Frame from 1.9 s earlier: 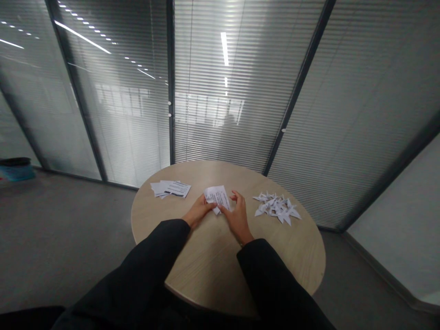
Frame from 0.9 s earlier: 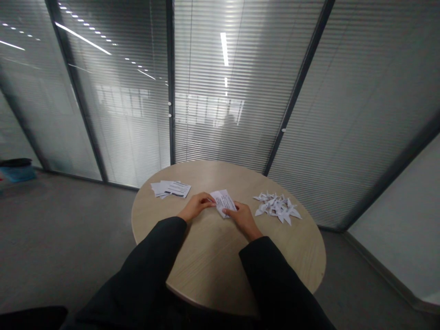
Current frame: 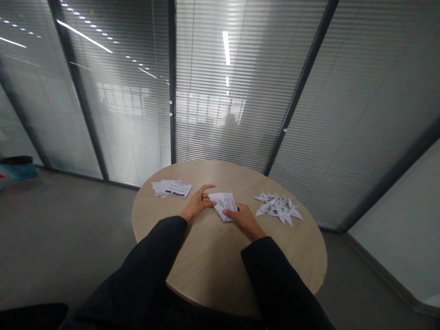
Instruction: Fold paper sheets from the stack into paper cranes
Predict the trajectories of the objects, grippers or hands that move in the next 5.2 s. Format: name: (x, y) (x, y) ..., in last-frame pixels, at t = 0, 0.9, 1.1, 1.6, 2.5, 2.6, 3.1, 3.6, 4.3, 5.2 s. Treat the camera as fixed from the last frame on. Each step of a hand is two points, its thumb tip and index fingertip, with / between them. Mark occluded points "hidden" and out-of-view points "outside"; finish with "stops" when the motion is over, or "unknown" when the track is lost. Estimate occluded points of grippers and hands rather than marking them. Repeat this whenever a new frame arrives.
left hand: (217, 204)/(215, 188) (215, 196)/(213, 191) (216, 198)/(213, 191) (217, 197)/(216, 197) (215, 196)/(218, 197) (215, 196)/(218, 197) (213, 193)/(215, 198) (216, 194)/(217, 200) (213, 192)/(212, 200) (217, 197)/(215, 201)

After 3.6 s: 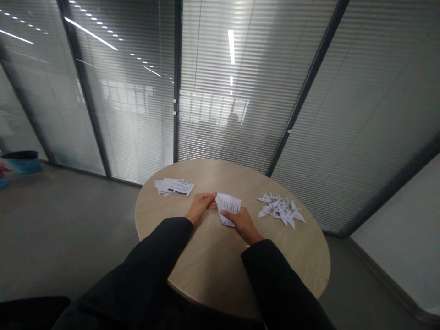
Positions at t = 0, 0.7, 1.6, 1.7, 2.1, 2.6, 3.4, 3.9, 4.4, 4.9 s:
folded white printed paper sheet: (228, 207) (226, 207) (227, 207) (225, 205) (227, 204) (227, 202) (229, 199) (231, 198) (229, 199) (221, 206)
left hand: (219, 194)/(220, 199) (216, 192)/(215, 199) (220, 196)/(218, 200) (219, 196)/(218, 200) (223, 198)/(223, 204) (223, 199)/(224, 206) (224, 201)/(224, 207) (225, 203)/(225, 209) (226, 203)/(224, 208) (218, 193)/(220, 200)
right hand: (222, 212)/(223, 209) (220, 211)/(221, 207) (219, 209)/(220, 207) (219, 210)/(219, 207) (220, 209)/(221, 207) (221, 209)/(221, 207) (223, 207)/(222, 205) (224, 205)/(223, 205) (235, 199)/(232, 201) (229, 202)/(225, 197)

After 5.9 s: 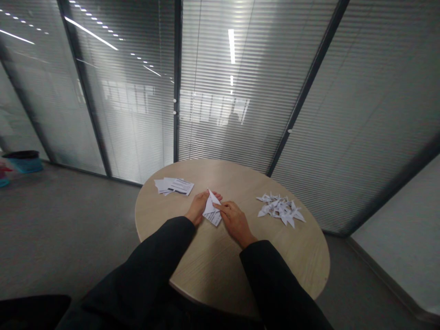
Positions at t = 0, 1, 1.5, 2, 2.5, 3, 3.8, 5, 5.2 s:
folded white printed paper sheet: (212, 210) (216, 210) (216, 211) (216, 214) (216, 216) stops
left hand: (211, 190)/(216, 194) (221, 196)/(220, 196) (223, 198)/(223, 200) (225, 201)/(224, 201) (221, 195)/(221, 198) (220, 195)/(221, 196) (216, 192)/(218, 199) (222, 198)/(221, 204) (225, 203)/(222, 207)
right hand: (221, 210)/(213, 204) (224, 203)/(221, 204) (219, 208)/(216, 214) (216, 213)/(216, 215) (216, 214)/(216, 217) stops

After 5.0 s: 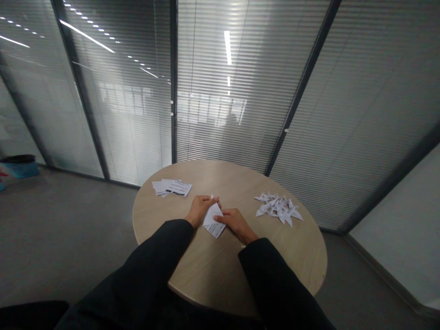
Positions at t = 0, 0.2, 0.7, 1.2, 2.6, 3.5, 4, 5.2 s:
folded white printed paper sheet: (214, 219) (215, 218) (215, 215) (214, 216) (213, 213) (209, 207) (215, 214) (219, 217)
left hand: (220, 198)/(219, 204) (222, 203)/(220, 206) (222, 204)/(219, 204) (221, 206)/(217, 204) (220, 201)/(212, 196) (209, 194)/(202, 191) (221, 203)/(213, 198) (221, 203)/(219, 198)
right hand: (214, 218)/(214, 219) (215, 217)/(214, 219) (215, 215)/(215, 217) (220, 206)/(218, 209) (221, 209)/(222, 212) (220, 210)/(222, 213) (219, 207)/(218, 209) (223, 206)/(224, 208)

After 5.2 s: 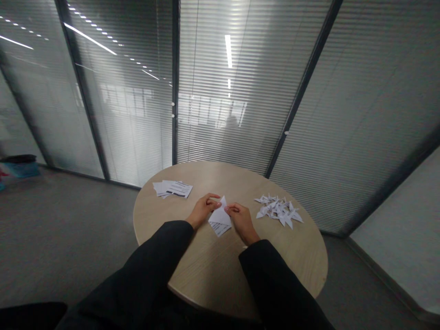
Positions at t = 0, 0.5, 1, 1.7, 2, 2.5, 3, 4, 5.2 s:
folded white printed paper sheet: (220, 219) (219, 224) (218, 225) (214, 211) (220, 212) (222, 215) (219, 206) (220, 205) (220, 214)
left hand: (222, 204)/(220, 200) (222, 205)/(220, 207) (218, 199)/(215, 207) (207, 190)/(207, 197) (214, 194)/(211, 193) (221, 210)/(218, 206) (219, 203)/(217, 205) (216, 199)/(216, 199) (219, 204)/(217, 209)
right hand: (224, 208)/(225, 209) (222, 210)/(221, 212) (219, 212)/(218, 213) (221, 211)/(219, 203) (226, 204)/(222, 205) (226, 204)/(224, 211) (221, 210)/(221, 201) (221, 209)/(223, 200) (225, 205)/(225, 206)

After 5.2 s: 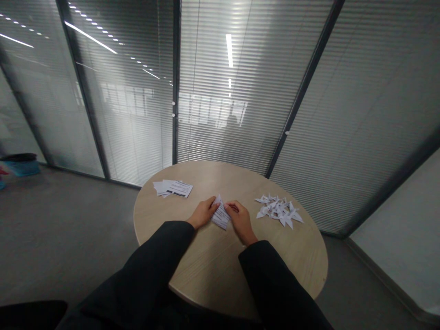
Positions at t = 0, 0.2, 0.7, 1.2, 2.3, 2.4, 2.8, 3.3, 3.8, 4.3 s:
folded white printed paper sheet: (221, 214) (221, 216) (221, 216) (220, 218) (220, 222) (218, 224) (217, 222) (215, 212) (218, 213) (219, 222)
left hand: (220, 204)/(218, 209) (220, 205)/(218, 211) (218, 196)/(220, 205) (221, 207)/(223, 207) (223, 208)/(220, 209) (223, 208)/(220, 209) (223, 205)/(219, 207) (214, 194)/(210, 201) (209, 190)/(214, 198) (222, 210)/(222, 211)
right hand: (226, 205)/(225, 206) (224, 207)/(225, 205) (226, 206)/(226, 205) (224, 209)/(224, 208) (224, 210)/(223, 211) (223, 211)/(221, 212) (221, 213)/(219, 215) (222, 209)/(218, 204) (226, 207)/(223, 207) (223, 210)/(227, 209)

